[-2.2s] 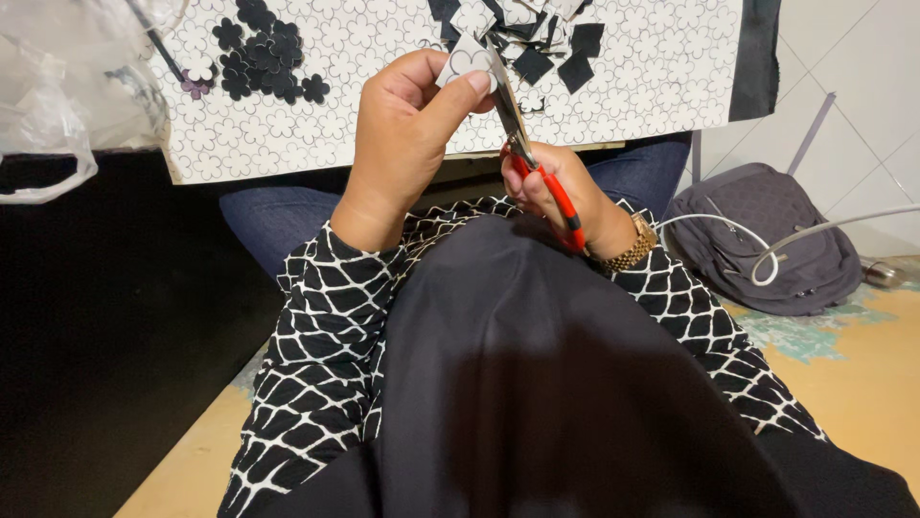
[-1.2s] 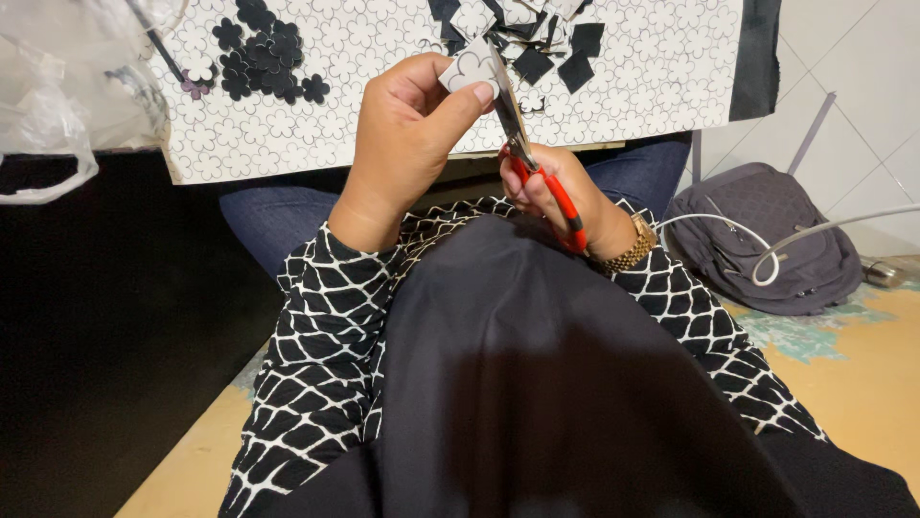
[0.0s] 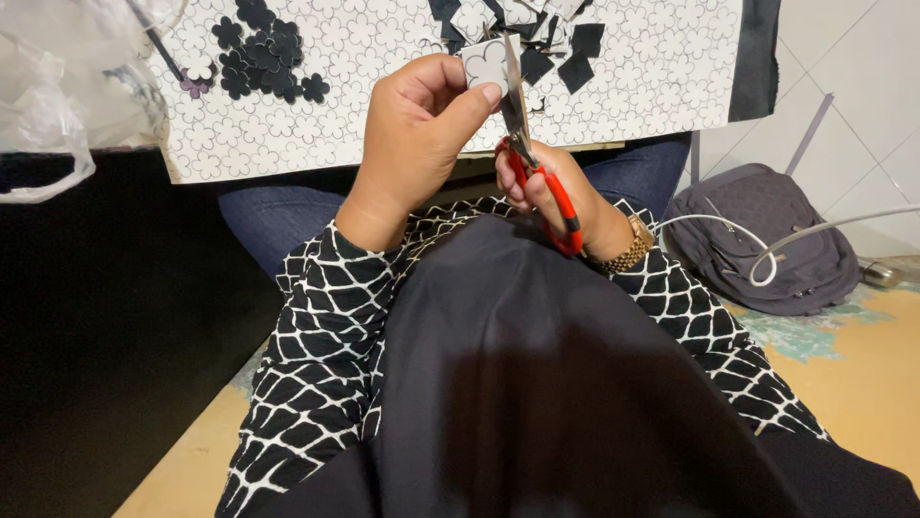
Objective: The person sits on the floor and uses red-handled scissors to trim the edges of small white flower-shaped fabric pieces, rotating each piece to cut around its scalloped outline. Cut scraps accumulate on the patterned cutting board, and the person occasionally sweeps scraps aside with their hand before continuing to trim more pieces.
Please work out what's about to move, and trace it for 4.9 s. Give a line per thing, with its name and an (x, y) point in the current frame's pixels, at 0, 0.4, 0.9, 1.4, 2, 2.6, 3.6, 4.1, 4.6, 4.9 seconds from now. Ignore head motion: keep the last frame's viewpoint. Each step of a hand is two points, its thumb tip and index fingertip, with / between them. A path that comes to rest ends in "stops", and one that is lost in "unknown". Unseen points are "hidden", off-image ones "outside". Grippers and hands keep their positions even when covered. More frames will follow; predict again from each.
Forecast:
white flower-shaped fabric piece: (487, 69) (492, 67) (491, 65) (492, 63) (496, 74) (497, 85) (508, 82) (508, 82) (502, 86) (499, 87)
left hand: (492, 90)/(485, 101) (494, 88)/(490, 97) (486, 85)/(484, 90) (482, 84)/(484, 87) (490, 92)/(486, 97) (491, 93)/(487, 92) (505, 87)/(498, 82) (503, 88)/(494, 89) (495, 89)/(489, 87) (492, 88)/(486, 86)

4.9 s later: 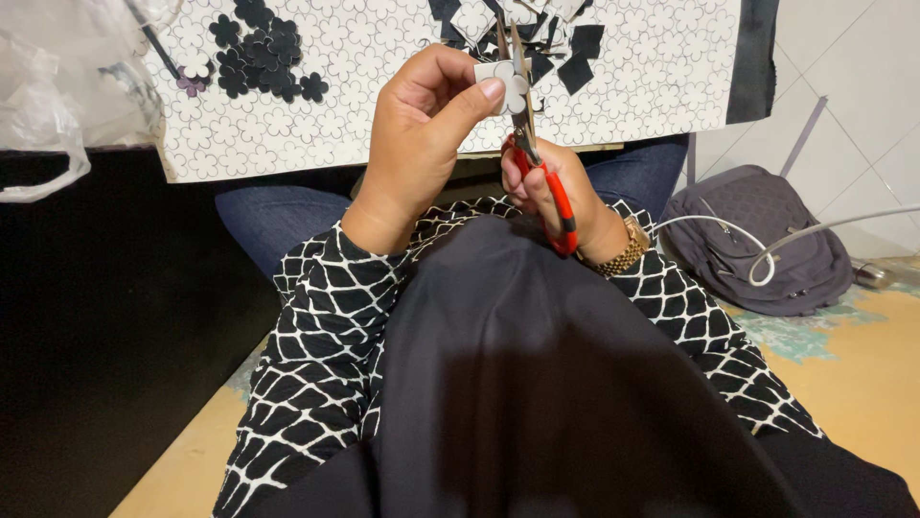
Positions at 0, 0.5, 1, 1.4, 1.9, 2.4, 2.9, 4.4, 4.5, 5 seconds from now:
white flower-shaped fabric piece: (500, 88) (498, 94) (490, 94) (484, 89) (474, 81) (468, 77) (470, 85) (464, 79) (464, 77) (478, 67)
left hand: (494, 89)/(487, 87) (489, 96)/(483, 94) (481, 93)/(475, 94) (478, 89)/(469, 90) (470, 77)/(464, 78) (466, 67)/(462, 67) (472, 80)/(469, 79) (471, 88)/(473, 84) (469, 86)/(473, 83) (487, 85)/(490, 85)

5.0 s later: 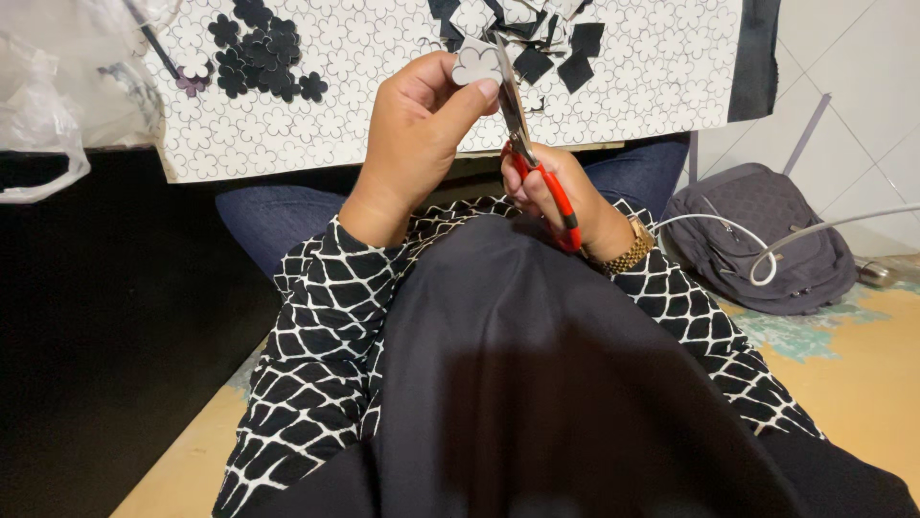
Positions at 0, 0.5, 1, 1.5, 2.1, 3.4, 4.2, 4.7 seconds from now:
white flower-shaped fabric piece: (477, 66) (473, 63) (484, 62) (483, 65) (494, 75) (491, 78) (496, 83) (501, 92)
left hand: (486, 84)/(490, 84) (479, 86)/(483, 85) (485, 85)/(480, 101) (477, 80)/(478, 89) (490, 96)/(486, 101) (479, 92)/(478, 97) (484, 92)/(482, 95) (491, 101)/(489, 106)
right hand: (535, 176)/(517, 188) (528, 175)/(516, 190) (532, 179)/(514, 188) (533, 179)/(517, 192) (537, 181)/(508, 187) (532, 184)/(514, 194) (534, 186)/(509, 191) (532, 184)/(493, 175)

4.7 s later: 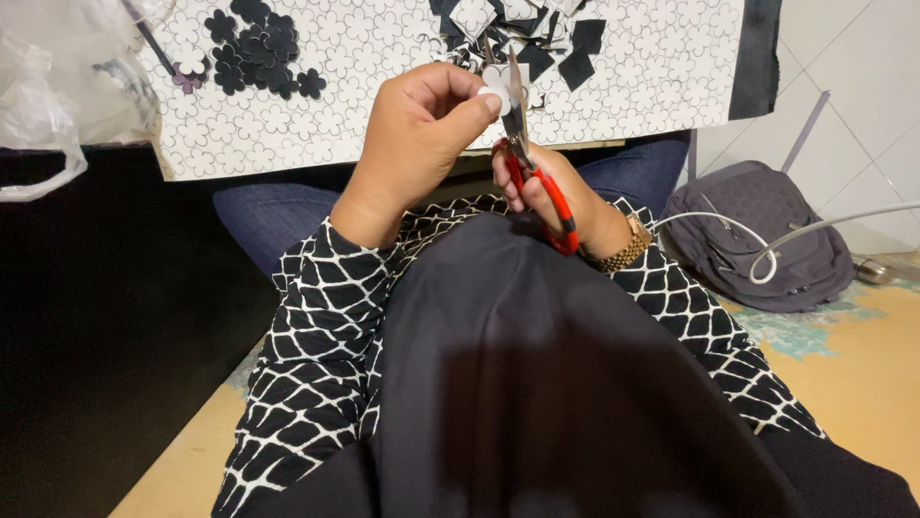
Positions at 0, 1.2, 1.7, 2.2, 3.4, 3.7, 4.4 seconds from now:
white flower-shaped fabric piece: (502, 89) (502, 105) (505, 108) (502, 104) (502, 88) (494, 91) (489, 93)
left hand: (492, 99)/(490, 104) (501, 113)/(501, 114) (506, 110)/(506, 112) (505, 104)/(496, 98) (503, 90)/(496, 90) (496, 92)/(489, 91) (486, 87)/(482, 89)
right hand: (533, 183)/(493, 173) (538, 185)/(492, 162) (541, 182)/(497, 176) (542, 182)/(494, 165) (531, 172)/(510, 175) (530, 174)/(511, 180) (530, 176)/(516, 185)

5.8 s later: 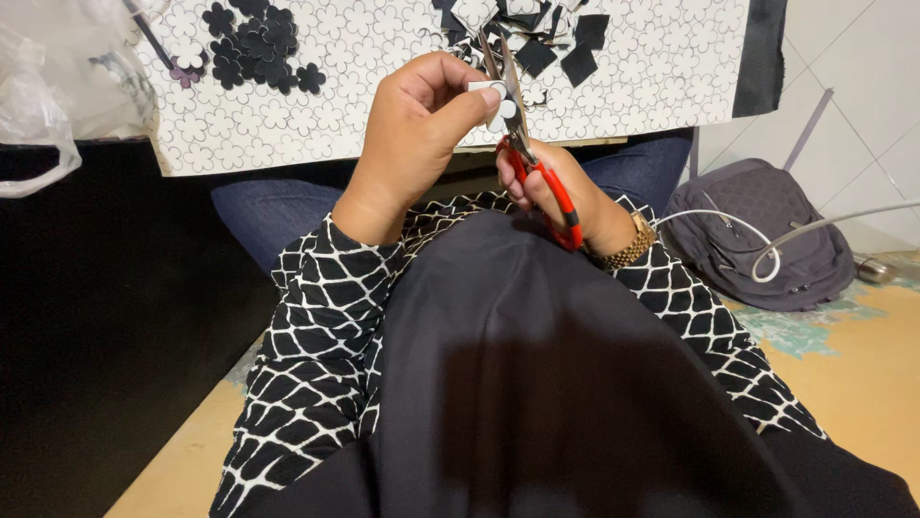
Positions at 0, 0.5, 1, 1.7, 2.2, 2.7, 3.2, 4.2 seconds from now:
white flower-shaped fabric piece: (490, 104) (489, 102) (480, 98) (480, 78) (480, 79) (475, 75) (479, 64) (480, 67)
left hand: (490, 94)/(484, 95) (490, 96)/(484, 96) (483, 90)/(477, 94) (484, 86)/(483, 83) (486, 85)/(485, 89) (477, 81)/(476, 83) (484, 82)/(485, 90) (476, 82)/(478, 84)

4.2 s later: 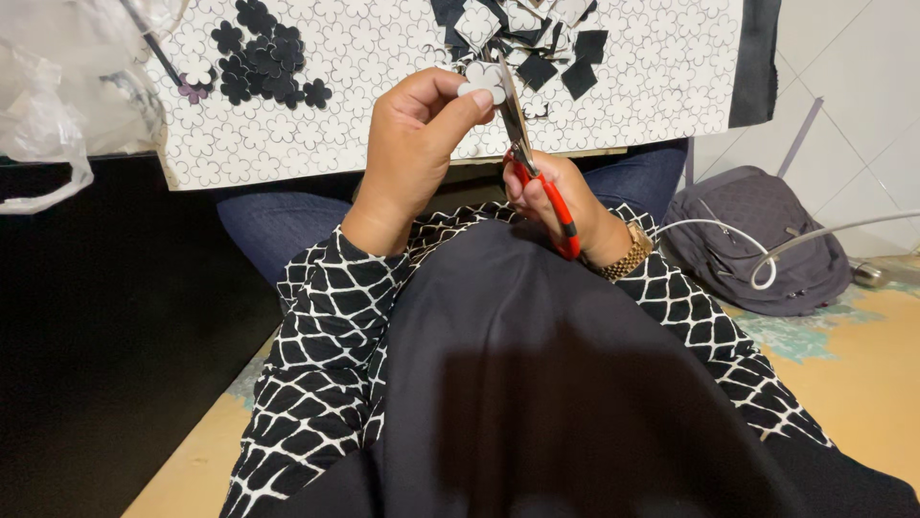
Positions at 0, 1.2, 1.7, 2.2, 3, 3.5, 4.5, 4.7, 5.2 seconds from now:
white flower-shaped fabric piece: (483, 83) (486, 81) (488, 88) (488, 87) (490, 94) (495, 97) (507, 118) (519, 124) (511, 119)
left hand: (480, 98)/(481, 99) (490, 105)/(486, 112) (487, 110)/(481, 113) (485, 106)/(481, 107) (476, 107)/(475, 106) (483, 113)/(480, 117) (501, 115)/(494, 116) (510, 129)/(503, 132) (505, 124)/(499, 124)
right hand: (534, 187)/(516, 195) (533, 189)/(510, 196) (532, 191)/(512, 198) (529, 190)/(510, 197) (530, 194)/(515, 203) (530, 194)/(509, 198) (543, 196)/(495, 180) (545, 195)/(500, 192) (544, 194)/(495, 180)

